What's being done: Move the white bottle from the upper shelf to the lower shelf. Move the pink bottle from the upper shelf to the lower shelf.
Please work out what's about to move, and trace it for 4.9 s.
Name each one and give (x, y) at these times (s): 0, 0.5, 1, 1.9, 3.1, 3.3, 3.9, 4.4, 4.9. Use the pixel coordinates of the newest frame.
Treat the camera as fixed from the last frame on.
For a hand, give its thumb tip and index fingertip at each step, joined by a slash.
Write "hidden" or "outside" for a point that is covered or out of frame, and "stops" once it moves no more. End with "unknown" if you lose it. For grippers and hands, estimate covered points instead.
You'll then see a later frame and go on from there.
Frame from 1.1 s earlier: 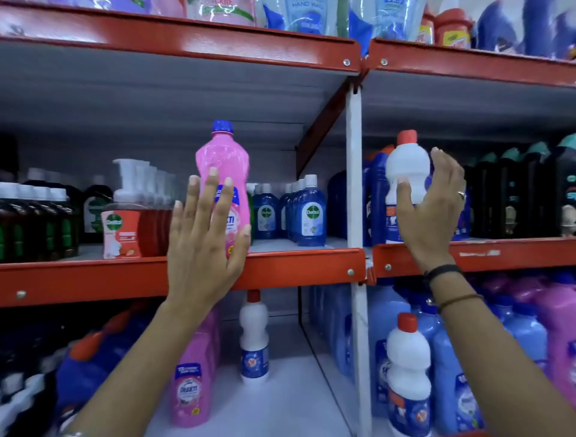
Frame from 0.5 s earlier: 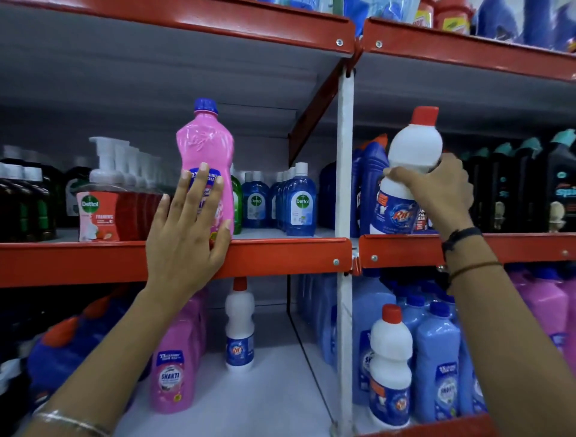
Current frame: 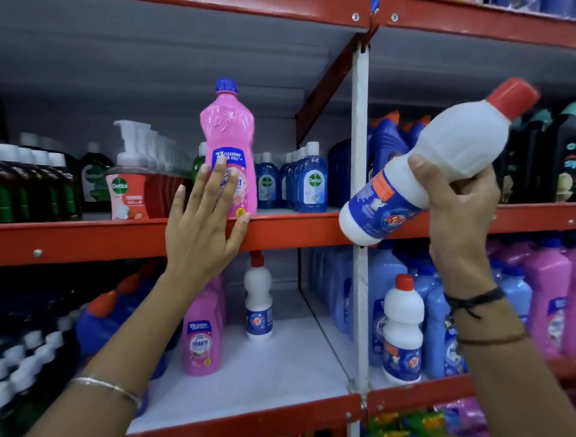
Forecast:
white bottle with red cap: (435, 165) (282, 302) (260, 315) (258, 312) (254, 307) stops
white bottle with red cap: (402, 330) (402, 330) (402, 330) (402, 330) (401, 330) (401, 318) (269, 341) (260, 337) (258, 337)
left hand: (243, 211)/(230, 170) (238, 223)/(234, 181) (238, 223)/(232, 182) (237, 223)/(232, 183) (236, 220)/(232, 183) (236, 219)/(231, 182) (236, 222)/(232, 182) (237, 223)/(233, 184) (170, 224)/(162, 185)
right hand: (414, 154)/(443, 146) (268, 309)/(299, 279) (243, 314)/(271, 296) (243, 310)/(269, 293) (385, 324)/(419, 312) (378, 312)/(423, 299) (253, 337)/(285, 315) (242, 333)/(276, 316) (249, 270)/(272, 259)

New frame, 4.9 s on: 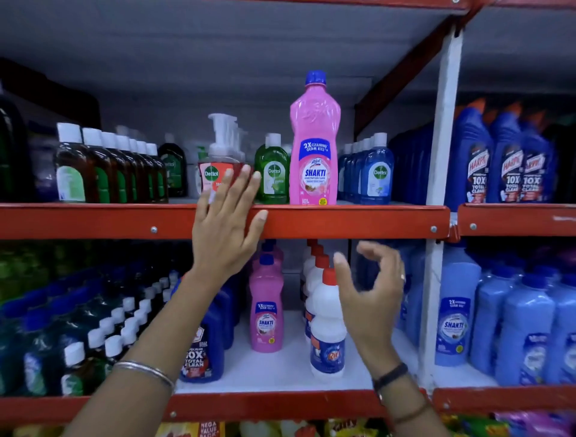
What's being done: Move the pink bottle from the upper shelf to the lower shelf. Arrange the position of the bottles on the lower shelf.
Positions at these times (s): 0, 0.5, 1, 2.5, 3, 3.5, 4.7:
pink bottle with blue cap: (315, 141) (315, 141) (402, 160) (261, 322) stops
left hand: (261, 210)/(253, 173) (240, 210)/(229, 175) (238, 210)/(228, 174) (234, 241)/(225, 208) (302, 333)/(315, 316) (294, 327)/(312, 316) (238, 335)/(245, 313)
right hand: (340, 255)/(358, 247) (282, 158)/(337, 138) (341, 174)/(409, 159) (254, 335)/(286, 312) (379, 332)/(355, 323) (380, 324)/(339, 327) (296, 329)/(278, 323)

